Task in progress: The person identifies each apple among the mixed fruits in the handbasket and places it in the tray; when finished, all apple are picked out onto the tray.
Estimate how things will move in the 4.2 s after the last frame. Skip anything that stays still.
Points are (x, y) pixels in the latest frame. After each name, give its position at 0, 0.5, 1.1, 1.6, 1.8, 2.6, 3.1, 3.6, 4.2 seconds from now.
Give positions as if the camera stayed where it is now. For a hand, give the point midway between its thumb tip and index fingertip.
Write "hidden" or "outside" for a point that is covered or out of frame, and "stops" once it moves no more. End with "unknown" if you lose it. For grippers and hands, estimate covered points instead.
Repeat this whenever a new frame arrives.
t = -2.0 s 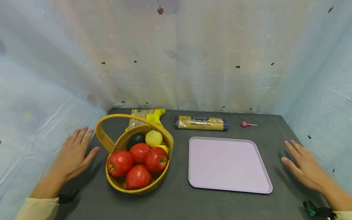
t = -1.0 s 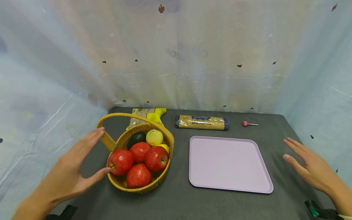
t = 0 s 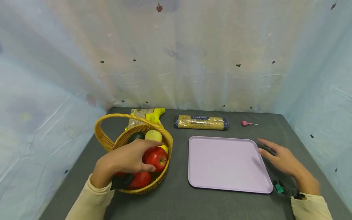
red apple: (156, 159) (157, 160) (157, 159) (156, 157) (155, 156) (182, 159) (232, 149) (258, 139) (245, 134)
left hand: (156, 158) (160, 160) (160, 160) (159, 157) (157, 158) (184, 161) (234, 151) (259, 140) (246, 133)

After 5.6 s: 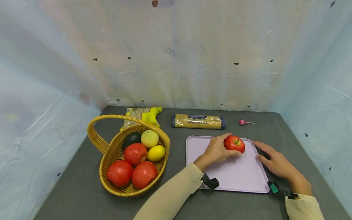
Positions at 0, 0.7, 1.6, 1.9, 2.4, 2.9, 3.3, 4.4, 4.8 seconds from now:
red apple: (120, 174) (120, 174) (120, 174) (120, 174) (120, 174) (123, 175) (124, 175) (146, 175) (177, 177)
left hand: (235, 144) (254, 162) (173, 178) (144, 170) (116, 168) (124, 171) (124, 179) (149, 169) (178, 173)

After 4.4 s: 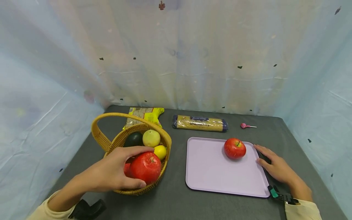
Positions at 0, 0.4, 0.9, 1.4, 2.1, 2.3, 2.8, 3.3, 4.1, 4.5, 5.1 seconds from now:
red apple: (146, 168) (175, 173) (208, 175) (231, 174) (247, 172) (247, 173) (244, 177) stops
left hand: (149, 167) (178, 173) (210, 174) (235, 173) (250, 172) (249, 173) (246, 177) (245, 179) (244, 177) (246, 176) (219, 184)

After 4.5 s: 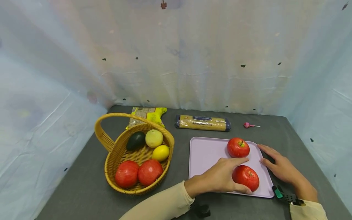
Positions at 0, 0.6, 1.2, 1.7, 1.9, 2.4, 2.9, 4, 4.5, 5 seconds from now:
red apple: (127, 174) (127, 174) (127, 174) (127, 174) (127, 174) (129, 168) (129, 165) (169, 164) (204, 163) (230, 150)
left hand: (249, 176) (222, 184) (168, 180) (138, 172) (134, 175) (132, 169) (129, 165) (170, 164) (205, 163) (230, 151)

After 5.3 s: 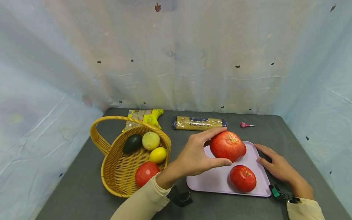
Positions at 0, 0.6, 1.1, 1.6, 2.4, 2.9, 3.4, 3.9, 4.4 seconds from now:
red apple: (225, 147) (215, 142) (212, 146) (214, 147) stops
left hand: (229, 146) (217, 139) (212, 144) (213, 147) (223, 143) (211, 168) (160, 168) (139, 165) (147, 169)

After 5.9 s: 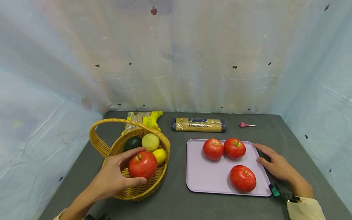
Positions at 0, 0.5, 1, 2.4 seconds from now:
red apple: (143, 166) (159, 169) (191, 170) (218, 176)
left hand: (144, 164) (161, 169) (194, 173) (221, 176)

